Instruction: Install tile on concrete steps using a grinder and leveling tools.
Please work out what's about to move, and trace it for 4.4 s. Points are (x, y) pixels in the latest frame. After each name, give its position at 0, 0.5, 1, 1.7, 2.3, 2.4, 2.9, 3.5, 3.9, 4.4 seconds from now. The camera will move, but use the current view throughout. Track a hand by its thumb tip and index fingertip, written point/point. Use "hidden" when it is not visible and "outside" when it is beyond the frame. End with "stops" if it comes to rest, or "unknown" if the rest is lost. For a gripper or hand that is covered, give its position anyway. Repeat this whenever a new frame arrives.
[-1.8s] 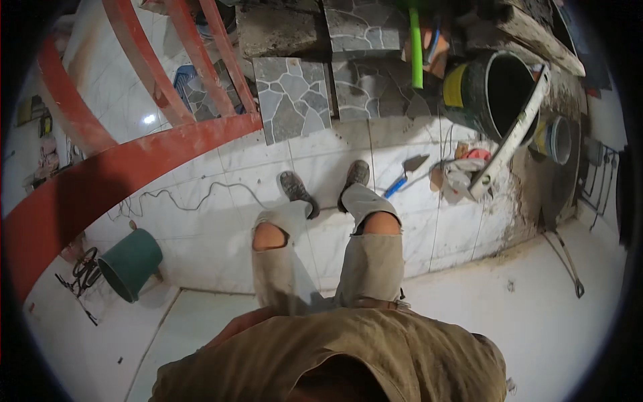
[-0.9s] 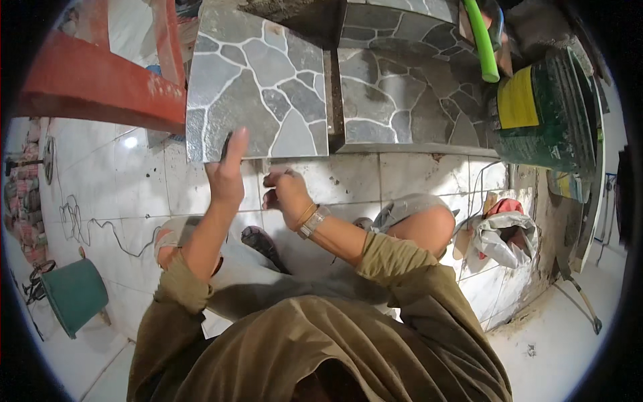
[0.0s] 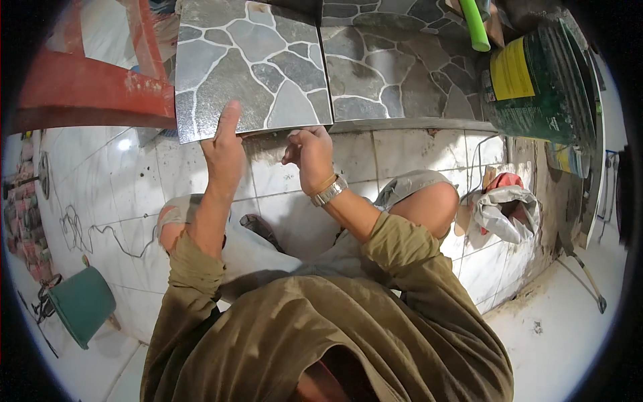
left hand: (232, 105)/(229, 96) (234, 104)/(221, 92) (237, 102)/(226, 90) (224, 173)/(227, 164) (147, 295)/(150, 274) (186, 373)/(210, 361) outside outside outside (370, 210)/(367, 229)
right hand: (295, 133)/(298, 130) (295, 131)/(298, 128) (295, 131)/(298, 126) (273, 220)/(265, 211) (259, 224)/(254, 210) (259, 215)/(257, 203) (265, 209)/(266, 199) (263, 207)/(266, 197) (261, 209)/(262, 199) (261, 207)/(260, 200)

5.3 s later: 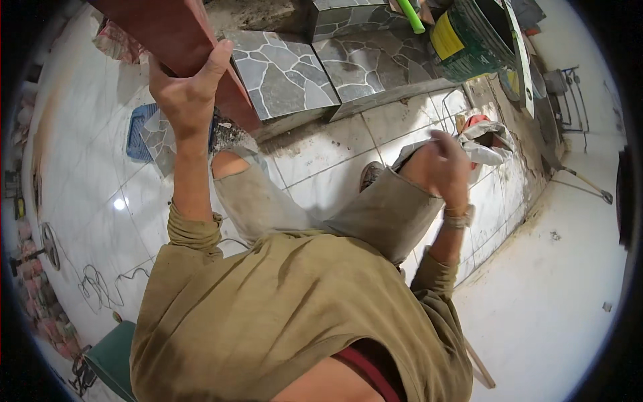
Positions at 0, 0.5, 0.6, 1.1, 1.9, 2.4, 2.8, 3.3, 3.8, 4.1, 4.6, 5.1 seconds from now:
left hand: (228, 41)/(194, 31) (227, 40)/(187, 27) (223, 41)/(185, 28) (190, 64)/(164, 52) (196, 58)/(210, 59) (202, 60)/(216, 59) (212, 57)/(226, 57) (220, 52)/(232, 52) (218, 59)/(230, 59) stops
right hand: (427, 145)/(428, 134) (383, 164)/(386, 152) (366, 160)/(367, 148) (341, 164)/(340, 161) (391, 129)/(387, 122) (378, 123)/(376, 119) (326, 112)/(323, 115) (324, 113)/(324, 117) (323, 113)/(323, 117) (324, 112)/(324, 117) (325, 111)/(325, 117) (335, 111)/(332, 115)

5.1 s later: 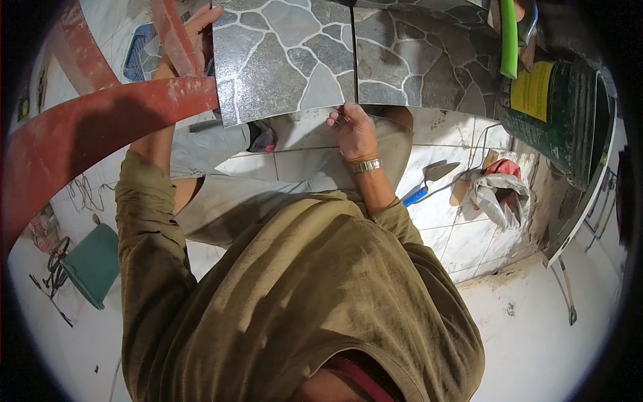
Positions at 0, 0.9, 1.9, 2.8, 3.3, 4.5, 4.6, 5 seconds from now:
grey stone-pattern tile: (285, 55) (285, 52) hidden hidden hidden (276, 49) stops
orange pencil: hidden hidden hidden hidden (284, 124) (273, 92) (269, 101) (258, 114)
left hand: (200, 17)/(223, 11) outside unknown
right hand: (351, 102)/(345, 105) (355, 103)/(351, 104) (529, 208)/(529, 175) outside (288, 136)/(272, 139) (282, 88)/(286, 91) (257, 98)/(250, 86) (244, 110)/(246, 109)

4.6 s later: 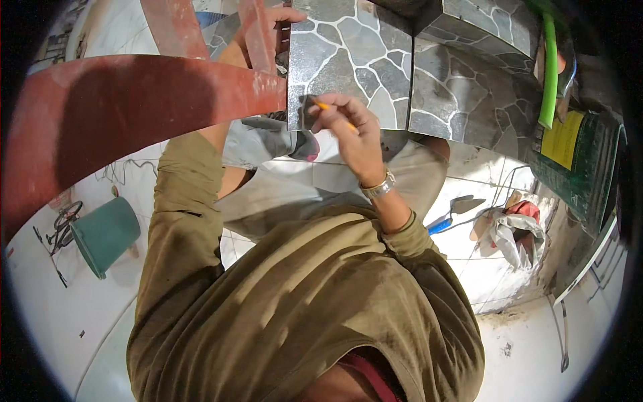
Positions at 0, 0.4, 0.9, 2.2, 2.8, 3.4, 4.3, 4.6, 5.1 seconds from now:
orange pencil: (336, 115) (322, 125) (321, 125) (320, 105) (307, 101) (306, 102) (337, 112) (324, 127) (376, 133)
left hand: (297, 21)/(308, 14) (302, 17)/(315, 10) (300, 15)/(307, 12) (300, 20)/(306, 16) (297, 20)/(305, 14) (297, 18)/(305, 11) (294, 18)/(301, 12) (290, 9)/(300, 11) (276, 1)/(292, 3)
right hand: (325, 110)/(319, 97) (310, 118)/(311, 118) (309, 120)/(311, 119) (308, 96)/(317, 96) (298, 96)/(308, 96) (298, 98)/(306, 97) (331, 102)/(335, 102) (312, 124)/(314, 118) (362, 125)/(361, 120)

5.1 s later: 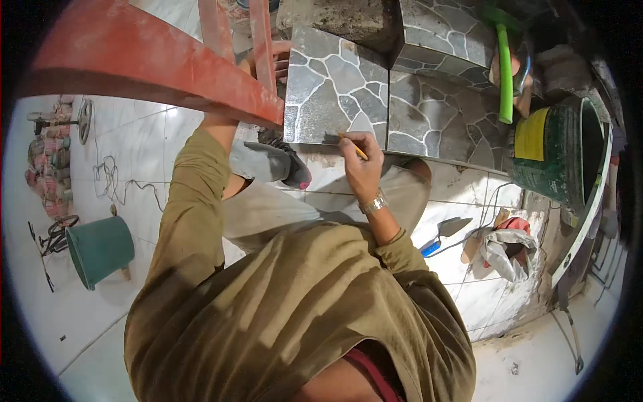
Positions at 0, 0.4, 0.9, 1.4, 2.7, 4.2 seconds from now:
orange pencil: (354, 147) (421, 136) (439, 161) hidden hidden hidden
long metal spirit level: (593, 209) (593, 209) (593, 209) (593, 209) (271, 160) (257, 120)
left hand: (273, 41)/(286, 43) (172, 118)/(182, 104) (316, 131)/(314, 126) (324, 133)/(328, 128) (327, 209)/(325, 168) (291, 139)/(293, 138)
right hand: (341, 140)/(340, 136) (419, 138)/(407, 130) (426, 157)/(423, 145) (585, 253)/(596, 248) (401, 213)/(407, 181) (425, 140)/(417, 138)

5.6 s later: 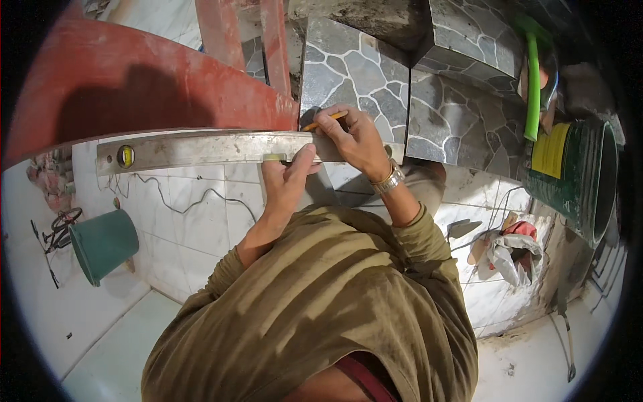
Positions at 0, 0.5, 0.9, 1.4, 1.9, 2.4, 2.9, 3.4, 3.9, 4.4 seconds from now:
grey stone-pattern tile: (355, 82) (355, 82) (355, 82) (355, 82) (355, 82) (357, 88) (356, 84) (402, 144) (440, 157) (416, 149)
orange pencil: (325, 121) (335, 118) (392, 137) (449, 175) (468, 225) hidden hidden hidden hidden (478, 254)
long metal spirit level: (256, 147) (260, 142) (259, 147) (301, 191) (411, 160) (560, 251) (543, 218) (539, 229) (542, 265) (466, 182)
left hand: (310, 145)/(308, 136) (312, 143)/(309, 133) (304, 145)/(305, 136) (357, 218)/(344, 170) (416, 234)/(430, 202) (354, 151)/(347, 128) (360, 126)/(355, 111) (358, 185)/(360, 165) (417, 150)/(422, 143) (394, 148)/(398, 144)
right hand: (324, 117)/(324, 120) (331, 115)/(326, 118) (380, 150)/(381, 133) (429, 202)/(439, 178) (438, 237)/(463, 225) (517, 253)/(529, 242) (480, 254)/(498, 245) (481, 257)/(505, 247) (482, 288)/(502, 283) (451, 261)/(471, 252)

